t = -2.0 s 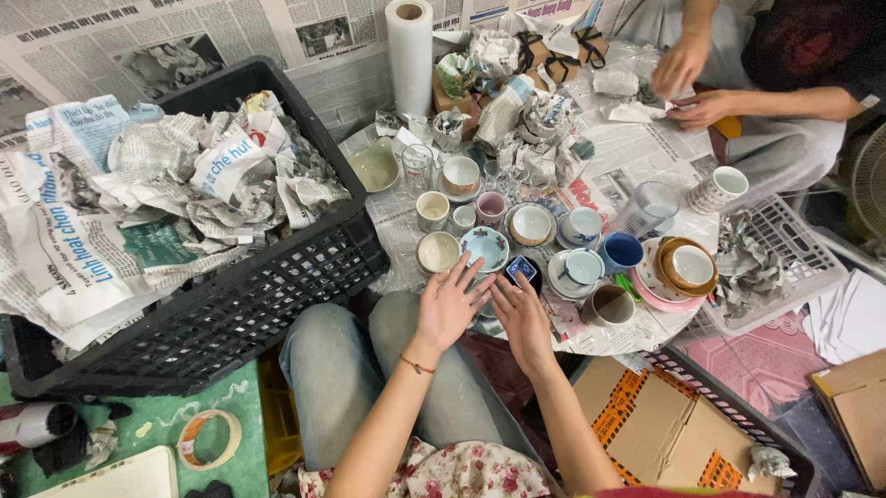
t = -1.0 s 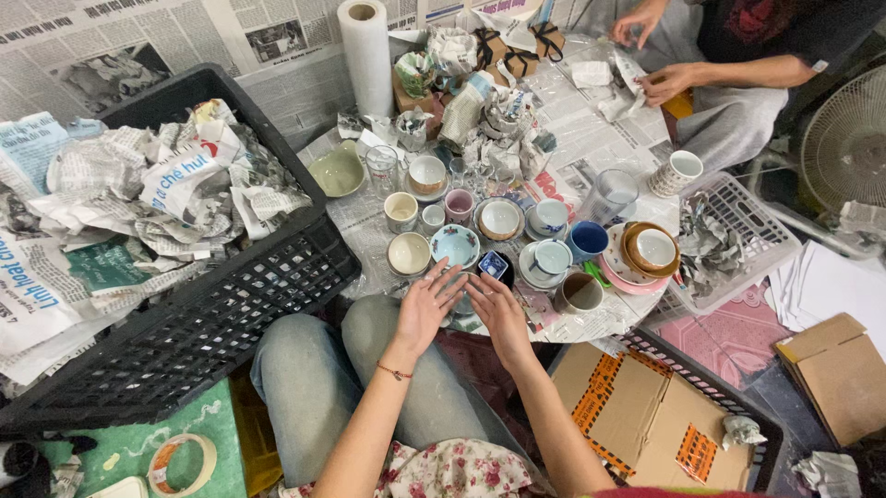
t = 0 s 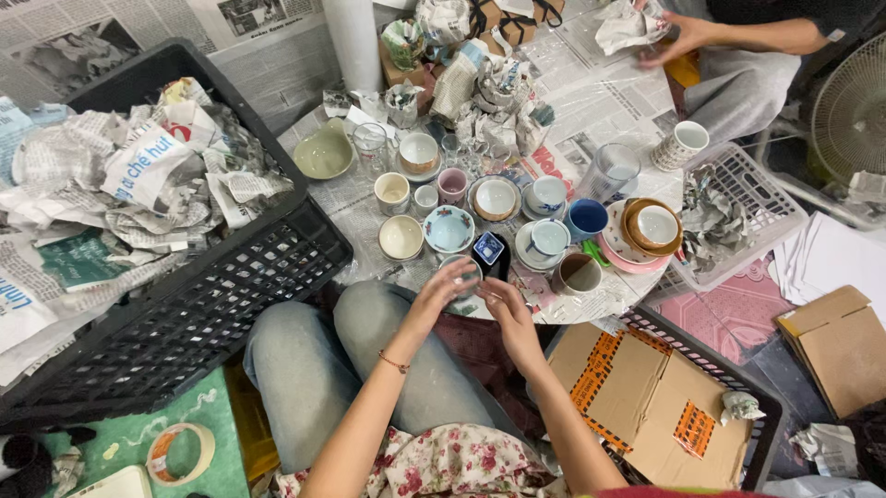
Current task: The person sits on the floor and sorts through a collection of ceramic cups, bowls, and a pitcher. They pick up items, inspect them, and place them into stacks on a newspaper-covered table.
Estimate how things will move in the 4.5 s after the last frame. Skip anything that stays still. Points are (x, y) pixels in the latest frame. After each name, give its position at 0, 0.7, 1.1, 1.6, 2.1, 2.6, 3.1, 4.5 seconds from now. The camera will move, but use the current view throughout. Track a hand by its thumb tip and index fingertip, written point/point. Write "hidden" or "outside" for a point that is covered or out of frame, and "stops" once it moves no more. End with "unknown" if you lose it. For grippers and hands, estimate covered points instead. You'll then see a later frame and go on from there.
small clear glass: (461, 279) (547, 253) (549, 205) hidden hidden hidden hidden hidden
tall clear glass: (609, 172) (609, 172) (602, 174) (593, 167) (589, 131) (585, 84) (587, 77) (580, 73)
left hand: (453, 278)/(466, 261) (555, 245)/(568, 227) (551, 214)/(564, 189) (568, 207)/(583, 171) (564, 160)/(576, 139) (569, 111)/(581, 90) (565, 109)/(579, 84) (564, 238)/(571, 236)
right hand: (493, 299)/(486, 282) (564, 248)/(563, 236) (587, 198)/(595, 174) (589, 193)/(589, 183) (589, 149)/(585, 138) (592, 96)/(589, 92) (591, 90)/(591, 83) (575, 238)/(581, 197)

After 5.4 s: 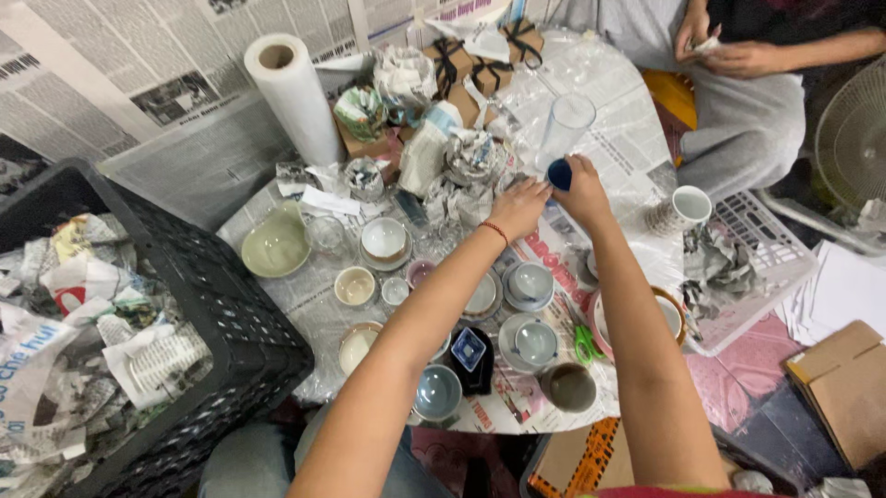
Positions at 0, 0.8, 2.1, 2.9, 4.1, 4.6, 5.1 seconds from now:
blue-patterned white teacup: (530, 282) (563, 237) (601, 201) stops
grey-blue cup: (436, 391) (436, 391) (436, 391) (436, 391) (504, 319) (547, 230) (549, 230)
left hand: (534, 209)/(548, 188) (537, 249)/(552, 221) (557, 250)/(578, 215) (475, 347)/(483, 327) (384, 357)/(372, 310) (412, 335)/(407, 313) (527, 269)/(538, 250)
right hand: (551, 191)/(568, 156) (557, 256)/(572, 215) (591, 220)/(616, 178) (484, 354)/(487, 318) (487, 362)/(521, 303) (535, 256)/(564, 212) (541, 252)/(566, 210)

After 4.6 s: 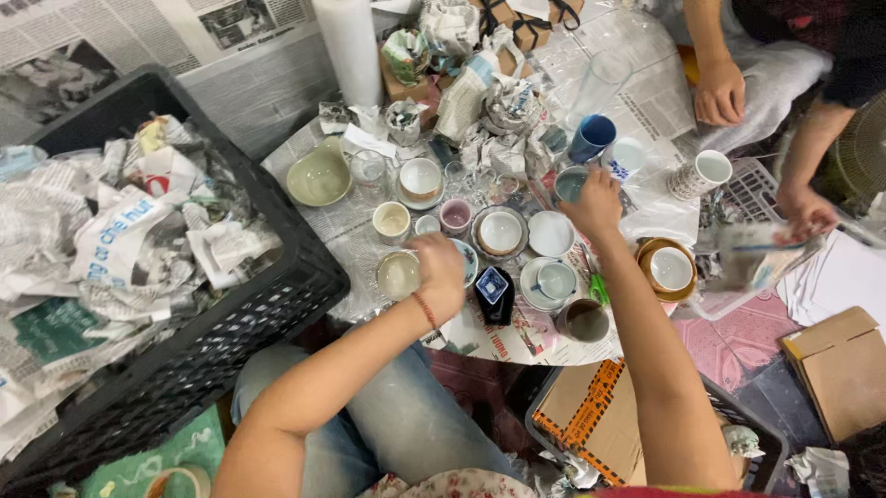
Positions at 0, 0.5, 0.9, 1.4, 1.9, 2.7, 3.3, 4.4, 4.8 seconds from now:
brown mug: (583, 321) (583, 321) (583, 319) (642, 215) (622, 194) stops
beige bowl with brown rim: (399, 274) (399, 274) (399, 274) (399, 274) (399, 274) (399, 269) (408, 264) (673, 252) (713, 222)
white cup with brown outside: hidden hidden hidden hidden hidden hidden hidden (641, 260) (671, 224)
left hand: (444, 267)/(439, 248) (556, 213)/(568, 195) (565, 299)/(582, 295) (608, 220)/(641, 196) (586, 214)/(612, 190) (374, 287)/(371, 252) (405, 294)/(386, 250) (651, 286)/(658, 221) (679, 256)/(675, 196)
right hand: (561, 206)/(593, 164) (569, 200)/(597, 160) (567, 340)/(588, 286) (623, 235)/(664, 196) (609, 213)/(647, 170) (400, 297)/(396, 246) (396, 295)/(404, 239) (651, 275)/(694, 224) (686, 239)/(744, 203)

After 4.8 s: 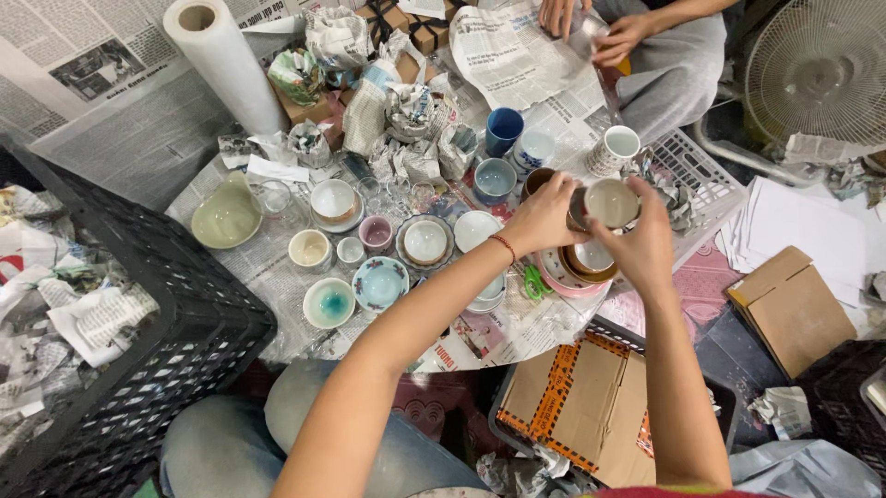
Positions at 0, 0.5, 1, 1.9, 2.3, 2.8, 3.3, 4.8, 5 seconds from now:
beige bowl with brown rim: (611, 203) (604, 179) (579, 194) hidden hidden hidden hidden hidden hidden
white cup with brown outside: (579, 209) (577, 159) (592, 154) (596, 176) (572, 188) stops
bowl with turquoise center: (330, 303) (330, 303) (330, 303) (330, 303) (330, 303) (329, 302) (340, 297) (446, 167) (443, 165)
light blue floral dish: (381, 284) (381, 284) (381, 284) (381, 284) (381, 284) (381, 284) (375, 289) (473, 102) (471, 101)
left hand: (589, 241)/(576, 181) (580, 187)/(567, 134) (594, 180)/(587, 127) (582, 190)/(600, 163) (478, 263)/(494, 240) (324, 321)/(305, 299) (327, 312)/(318, 292) (430, 172)/(424, 146) (427, 171)/(422, 146)
right hand: (589, 224)/(634, 180) (584, 187)/(623, 168) (601, 177)/(600, 158) (599, 173)/(619, 155) (514, 274)/(509, 248) (378, 306)/(368, 314) (384, 308)/(374, 308) (489, 106)/(495, 105) (475, 108)/(490, 113)

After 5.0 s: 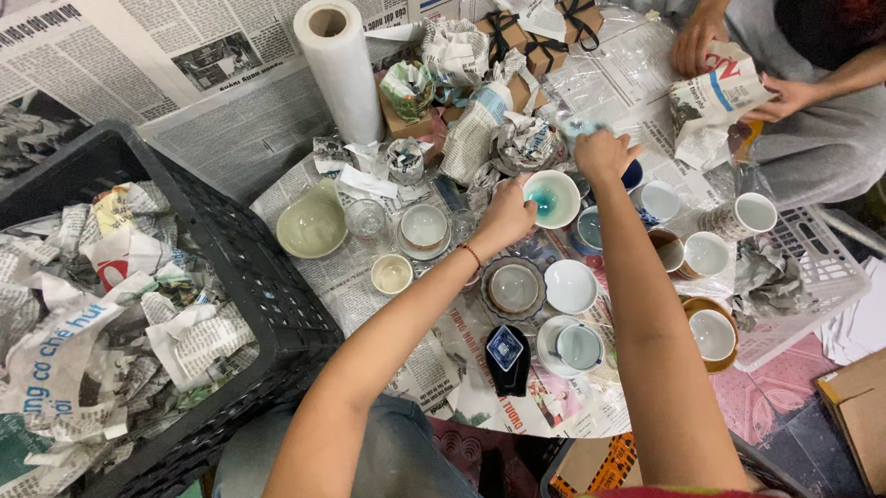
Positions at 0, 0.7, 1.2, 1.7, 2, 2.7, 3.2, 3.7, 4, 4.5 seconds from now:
bowl with turquoise center: (550, 199) (547, 195) (575, 160) (590, 136) stops
light blue floral dish: (583, 130) (588, 136) hidden hidden hidden hidden hidden hidden hidden (582, 157)
small pink cup: hidden hidden hidden hidden hidden (463, 267) (482, 301) (689, 311) (776, 278) (717, 270)
tiny white cup: hidden hidden hidden hidden hidden (433, 281) (436, 280) (507, 341) (596, 356) (625, 340)
left hand: (532, 203)/(529, 174) (527, 201)/(527, 180) (554, 172)/(545, 149) (570, 152)/(582, 137) (571, 161)/(591, 141) (430, 302)/(432, 282) (435, 294)/(438, 290) (494, 334)/(506, 335) (586, 360)/(594, 351) (615, 351)/(621, 337)
right hand: (585, 137)/(598, 143) (576, 151)/(585, 154) (587, 192)/(588, 184) (596, 144)/(598, 148) (586, 153)/(586, 141) (463, 290)/(464, 279) (484, 330)/(484, 316) (702, 341)/(712, 324) (770, 303)/(780, 294) (708, 283)/(714, 276)

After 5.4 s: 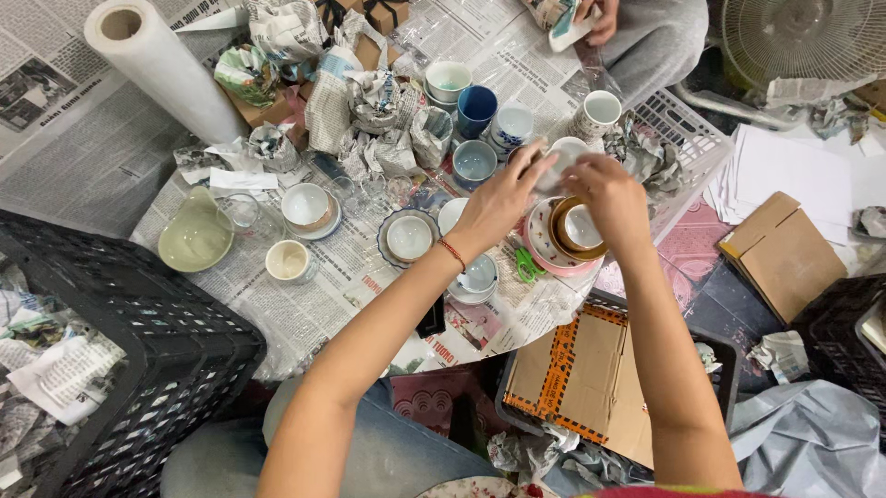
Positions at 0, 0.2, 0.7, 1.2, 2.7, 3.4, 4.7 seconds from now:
tiny white cup: (551, 172) (583, 142) (572, 152) stops
white saucer: (453, 216) (453, 216) (453, 216) (453, 216) (498, 195) (526, 221) (480, 249)
pale blue teacup: (476, 274) (476, 274) (476, 274) (476, 274) (487, 250) (485, 257) (471, 271)
left hand: (528, 200)/(546, 159) (494, 185)/(516, 131) (497, 211)/(523, 184) (442, 283)/(445, 256) (488, 263)/(464, 266) (476, 268)/(461, 244) (458, 275)/(461, 262)
right hand: (566, 185)/(569, 175) (581, 161)/(588, 154) (572, 171)/(578, 160) (465, 309)/(495, 242) (514, 216)/(520, 210) (538, 246)/(547, 243) (499, 272)/(490, 265)

